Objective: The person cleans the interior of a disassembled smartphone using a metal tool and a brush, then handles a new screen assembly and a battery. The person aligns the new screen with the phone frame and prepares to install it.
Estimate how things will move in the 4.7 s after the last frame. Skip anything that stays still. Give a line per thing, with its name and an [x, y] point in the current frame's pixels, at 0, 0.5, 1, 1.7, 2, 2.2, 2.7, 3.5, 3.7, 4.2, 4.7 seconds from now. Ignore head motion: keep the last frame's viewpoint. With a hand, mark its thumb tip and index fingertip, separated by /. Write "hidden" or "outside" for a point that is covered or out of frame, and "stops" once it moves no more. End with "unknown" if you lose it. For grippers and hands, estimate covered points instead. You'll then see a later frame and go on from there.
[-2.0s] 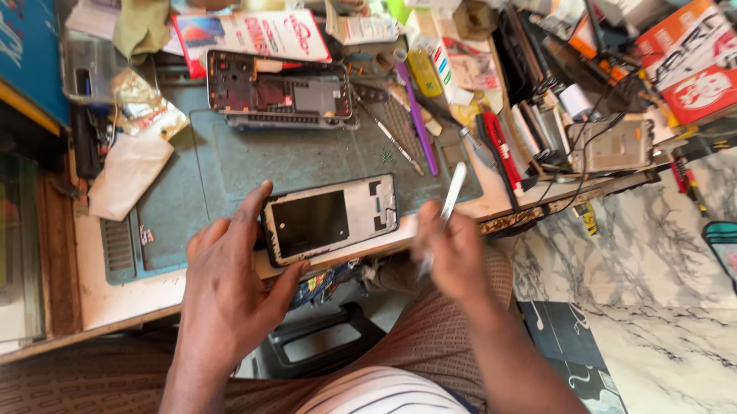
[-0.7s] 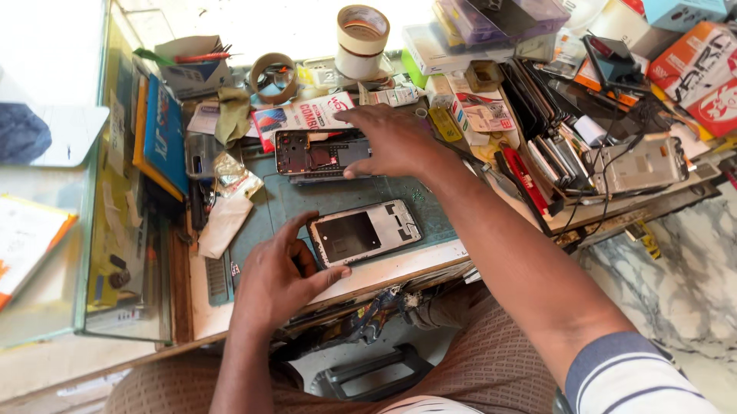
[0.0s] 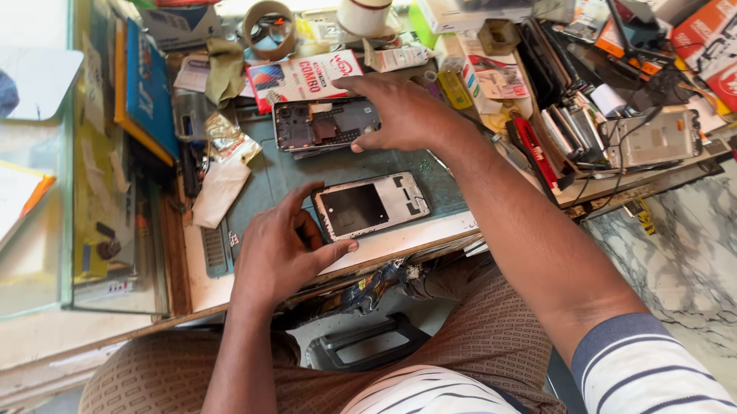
dark phone back housing: [327, 124] [329, 124] [344, 123] stops
red and white COMBO box: [304, 79] [304, 79] [316, 73] [319, 53] [339, 28] [389, 77] [402, 223] [362, 218] [376, 218] [399, 211] [270, 101]
yellow-backed replacement phone screen: hidden hidden hidden hidden hidden hidden hidden hidden [422, 289] [436, 268] [442, 244]
black and silver phone midframe: [372, 207] [370, 206] [389, 199] stops
left hand: [354, 251]/[318, 186] [356, 250]/[321, 186] [367, 246]/[329, 174] [359, 246]/[323, 177] [361, 254]/[324, 181] [362, 251]/[318, 175] [371, 233]/[361, 215] [380, 208]/[364, 137] [392, 208]/[379, 138] [381, 204]/[376, 120] [236, 84]/[235, 82]
right hand: [358, 150]/[340, 80] [361, 145]/[349, 86] [346, 83]/[328, 39] [339, 48]/[336, 26] [368, 26]/[371, 8] [422, 67]/[424, 44] [442, 224]/[437, 201] [419, 255]/[396, 243] [423, 265]/[400, 253] [453, 280]/[440, 273] [469, 273]/[458, 265]

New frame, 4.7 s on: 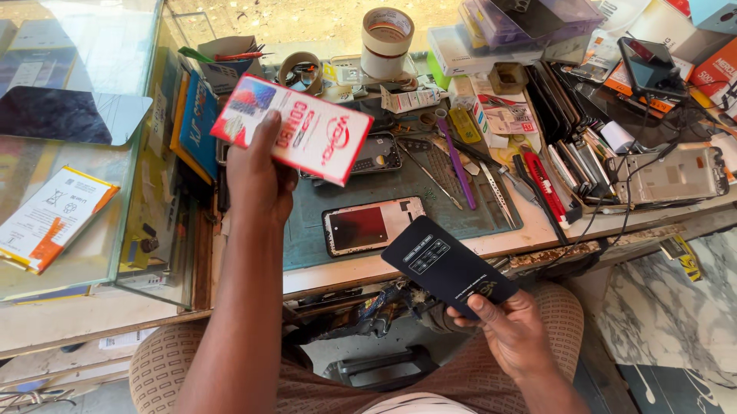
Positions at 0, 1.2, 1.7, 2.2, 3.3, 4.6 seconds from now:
red and white COMBO box: [294, 129] [280, 111] stops
yellow-backed replacement phone screen: [450, 268] [470, 281] [508, 290] [566, 276] [542, 260] [526, 305]
left hand: [274, 116]/[276, 115] [407, 270]/[422, 253] [434, 276]/[446, 247] [348, 176]/[338, 134] [369, 239]/[372, 206] [422, 257]/[433, 263]
right hand: [475, 299]/[466, 290] [526, 288]/[589, 224] [516, 338]/[526, 233] [564, 323]/[571, 225] [507, 307]/[551, 209] [482, 333]/[538, 250]

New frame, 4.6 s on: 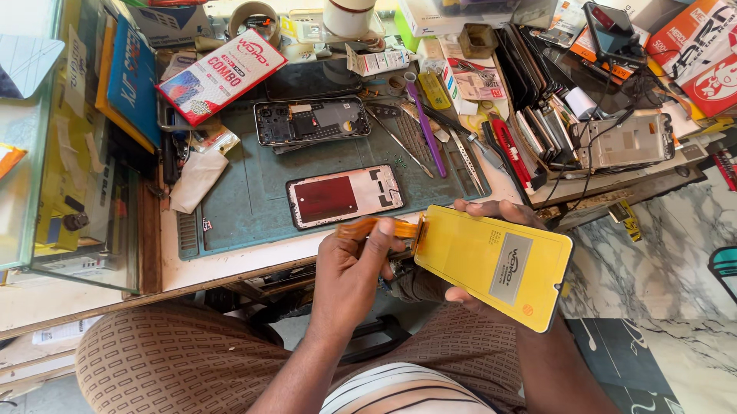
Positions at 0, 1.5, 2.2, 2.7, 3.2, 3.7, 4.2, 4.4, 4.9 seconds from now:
yellow-backed replacement phone screen: [493, 265] [523, 215] [522, 206] [524, 199] [554, 173] [560, 181] [577, 174] [585, 175] [537, 210]
black and silver phone midframe: [344, 195] [352, 189] [350, 174] [331, 170] [309, 156] [294, 133] [283, 144] [290, 165] [294, 176]
left hand: [388, 226]/[400, 232] [320, 229]/[294, 164] [345, 209]/[315, 143] [319, 210]/[288, 130] [285, 172]/[250, 121] [235, 112]/[235, 123] [229, 133]/[243, 130] [241, 160]/[235, 122] [254, 201]/[235, 118]
right hand: [452, 296]/[503, 209] [480, 237]/[530, 164] [487, 235]/[539, 159] [487, 230]/[541, 150] [508, 198]/[578, 133] [524, 205]/[585, 142] [548, 197]/[596, 136] [552, 202]/[601, 136] [501, 252]/[551, 160]

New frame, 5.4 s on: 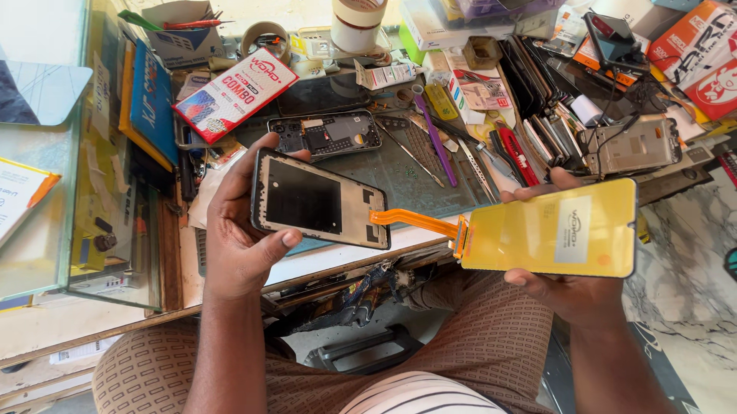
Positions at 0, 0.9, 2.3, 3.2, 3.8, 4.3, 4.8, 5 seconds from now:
yellow-backed replacement phone screen: [548, 231] [458, 235] [463, 162] [536, 159] [598, 165] [612, 166] stops
black and silver phone midframe: [321, 200] [365, 228] [432, 201] [488, 191] [543, 193] [554, 194] stops
left hand: [299, 235]/[273, 137] [359, 273]/[338, 160] [351, 180]/[313, 134] [433, 260]/[435, 251] [413, 170]/[413, 169] [452, 210]/[396, 160] [451, 201]/[394, 154] [450, 197]/[399, 151]
right hand: [513, 274]/[560, 179] [434, 297]/[454, 185] [445, 216]/[412, 175] [525, 200]/[469, 161] [581, 202]/[531, 163] [592, 205]/[538, 163] stops

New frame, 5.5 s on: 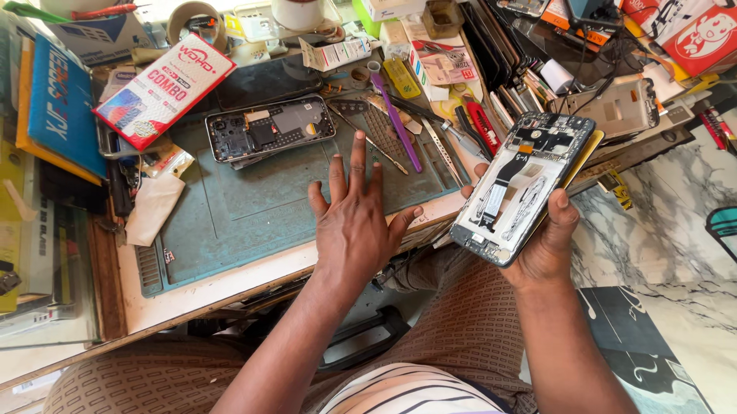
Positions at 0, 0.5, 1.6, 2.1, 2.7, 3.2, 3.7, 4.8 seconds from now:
yellow-backed replacement phone screen: [584, 153] [581, 158] [434, 243] [385, 238] [362, 240] [367, 232] [369, 232] [370, 227]
black and silver phone midframe: [523, 187] [519, 191] [384, 247] [360, 248] [341, 245] [346, 242] stops
left hand: [416, 210]/[372, 164] [415, 205]/[388, 158] [409, 262]/[398, 191] [386, 256]/[366, 186] [366, 249]/[347, 194] [364, 227]/[341, 192] [362, 223]/[349, 196] [358, 223]/[339, 191]
right hand: [562, 200]/[510, 148] [554, 208]/[498, 159] [436, 273]/[427, 188] [390, 278]/[390, 218] [386, 306]/[388, 232] [420, 307]/[408, 292] [427, 312]/[413, 299] [428, 300]/[420, 287]

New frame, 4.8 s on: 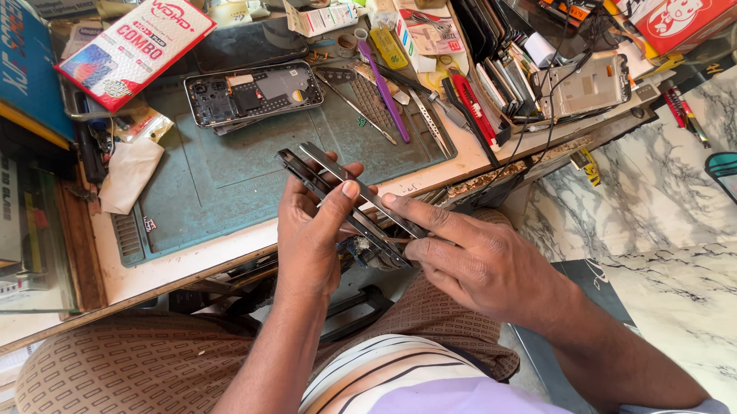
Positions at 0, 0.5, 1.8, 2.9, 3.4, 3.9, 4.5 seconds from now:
yellow-backed replacement phone screen: [364, 192] [362, 196] [374, 188] [350, 199] [338, 202] [332, 206] [326, 211]
black and silver phone midframe: [343, 210] [338, 208] [342, 214] [329, 213] [324, 221] stops
left hand: [352, 186]/[331, 158] [353, 189]/[329, 156] [369, 225]/[340, 148] [365, 239]/[334, 152] [364, 245]/[333, 152] [369, 252]/[344, 163] [319, 201]/[307, 171]
right hand: [422, 265]/[416, 251] [427, 280]/[424, 240] [399, 251]/[392, 169] [377, 270]/[367, 190] [373, 277]/[363, 194] [372, 280]/[359, 212] [414, 261]/[364, 213]

